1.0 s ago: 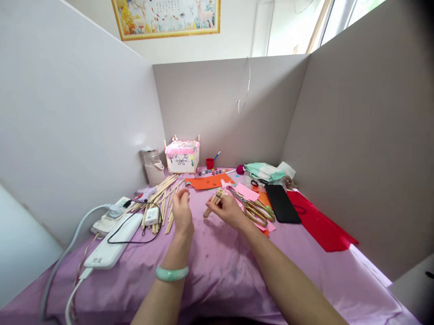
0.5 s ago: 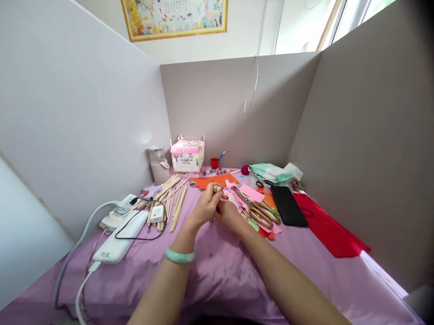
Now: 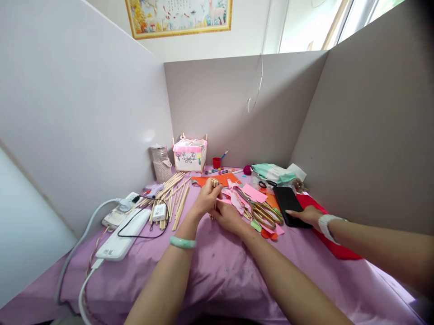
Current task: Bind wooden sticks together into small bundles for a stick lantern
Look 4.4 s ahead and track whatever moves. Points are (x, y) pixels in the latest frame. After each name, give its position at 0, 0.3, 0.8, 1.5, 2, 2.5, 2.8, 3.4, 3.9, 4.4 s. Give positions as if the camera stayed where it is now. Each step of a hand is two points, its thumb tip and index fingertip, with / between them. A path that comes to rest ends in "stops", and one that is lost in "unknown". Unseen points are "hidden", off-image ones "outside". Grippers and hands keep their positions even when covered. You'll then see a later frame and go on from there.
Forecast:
bundle of wooden sticks tied with black bands: (214, 196) (214, 196) (211, 196) (208, 197) (206, 202) (205, 200) (209, 201) (215, 198) stops
left hand: (222, 186)/(218, 188) (222, 186)/(217, 189) (217, 184)/(214, 190) (213, 184)/(210, 190) (193, 179)/(197, 186) (192, 186)/(193, 190) (199, 190)/(199, 191) (222, 192)/(220, 194) (221, 178)/(223, 187) (221, 178)/(220, 185)
right hand: (210, 209)/(212, 211) (210, 209)/(212, 209) (213, 210)/(214, 206) (246, 197)/(246, 197) (239, 201)/(238, 197) (210, 213)/(210, 199) (212, 207)/(213, 201) (212, 212)/(212, 210) stops

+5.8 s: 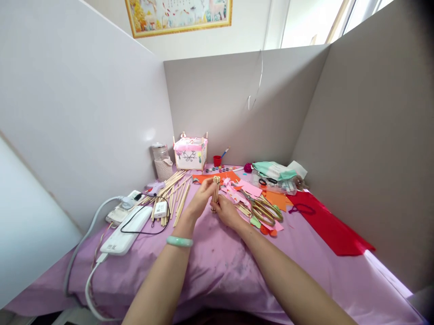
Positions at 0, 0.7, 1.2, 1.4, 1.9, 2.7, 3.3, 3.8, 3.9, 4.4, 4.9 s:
bundle of wooden sticks tied with black bands: (216, 194) (209, 194) (202, 196) (204, 196) (208, 192) (213, 193) stops
left hand: (217, 182)/(219, 182) (209, 184)/(212, 189) (208, 188)/(203, 190) (211, 194)/(206, 190) (213, 181)/(211, 186) (220, 193)/(217, 192) (217, 192)/(214, 195) (218, 196)/(217, 195) (217, 196)/(217, 193) (214, 193)/(217, 191) (214, 193)/(214, 190)
right hand: (213, 202)/(213, 202) (207, 206)/(211, 212) (213, 198)/(213, 208) (217, 196)/(215, 205) (208, 206)/(210, 211) (211, 208)/(212, 208) (212, 210)/(211, 207) (211, 206)/(213, 207) (211, 206)/(213, 208) (214, 202)/(213, 208) (214, 202)/(215, 204)

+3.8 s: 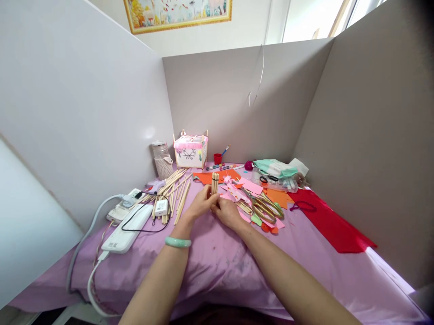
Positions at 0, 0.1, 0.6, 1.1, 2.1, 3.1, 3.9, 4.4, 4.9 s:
bundle of wooden sticks tied with black bands: (214, 190) (214, 189) (212, 191) (212, 191) (212, 191) (210, 187) (219, 233) (212, 229) (215, 223)
left hand: (218, 194)/(217, 193) (217, 194)/(218, 191) (214, 191)/(217, 188) (214, 191)/(214, 188) (216, 195)/(217, 191) (215, 186)/(218, 188) (210, 254)/(212, 240) (213, 265)/(218, 254) (212, 265)/(219, 253)
right hand: (211, 204)/(213, 205) (211, 204)/(213, 205) (214, 200)/(213, 206) (214, 200)/(215, 202) (215, 200)/(217, 206) (209, 201)/(209, 196) (235, 248)/(228, 234) (233, 236)/(220, 222) (231, 232)/(224, 225)

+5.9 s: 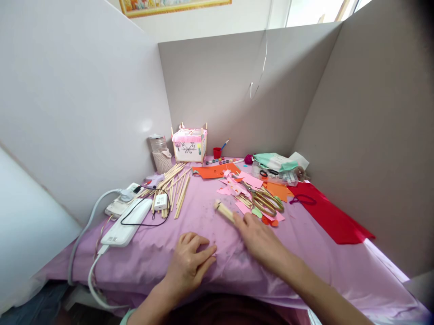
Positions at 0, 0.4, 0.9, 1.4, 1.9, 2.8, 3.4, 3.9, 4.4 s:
bundle of wooden sticks tied with black bands: (229, 215) (224, 233) (226, 200) (207, 199) (215, 189) (206, 197) (220, 204) (232, 211) (212, 186)
left hand: (212, 255)/(219, 247) (212, 259)/(218, 252) (211, 257)/(219, 255) (212, 258)/(217, 260) (204, 234)/(209, 229) (204, 235)/(208, 232) (203, 234)/(208, 233) (203, 235)/(207, 232) (220, 178)/(220, 182)
right hand: (247, 229)/(233, 214) (255, 244)/(234, 230) (234, 213)/(227, 200) (221, 206)/(214, 195) (218, 197)/(216, 190) (218, 202)/(213, 193) (235, 214)/(226, 202) (252, 224)/(239, 209) (216, 206)/(213, 196)

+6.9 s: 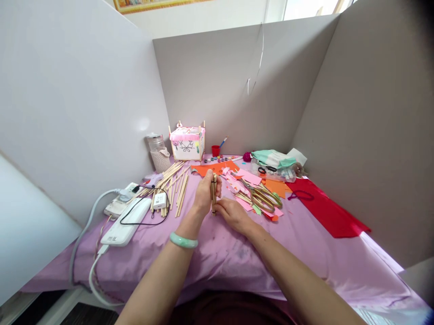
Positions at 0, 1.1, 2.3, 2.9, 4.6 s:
left hand: (211, 170)/(220, 183) (222, 176)/(218, 187) (221, 173)/(226, 182) (217, 173)/(215, 184) (216, 169)/(222, 183)
right hand: (214, 206)/(214, 211) (214, 209)/(211, 204) (212, 204)/(215, 203) stops

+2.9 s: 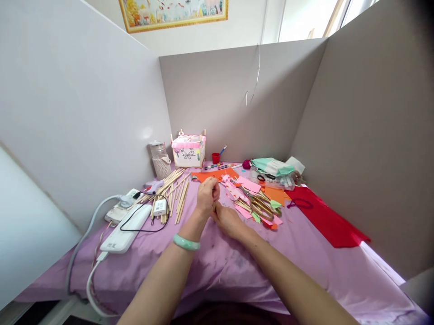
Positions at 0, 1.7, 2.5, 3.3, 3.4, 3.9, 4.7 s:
bundle of wooden sticks tied with black bands: (214, 204) hidden (203, 188) (216, 190) stops
left hand: (217, 181)/(215, 191) (216, 177)/(221, 191) (208, 195)/(207, 198) (220, 197)/(219, 198) (221, 198)/(219, 198) (219, 194)/(218, 194) (220, 193)/(217, 193)
right hand: (209, 211)/(213, 208) (211, 211)/(214, 209) (210, 210)/(213, 207) (217, 206)/(217, 207) stops

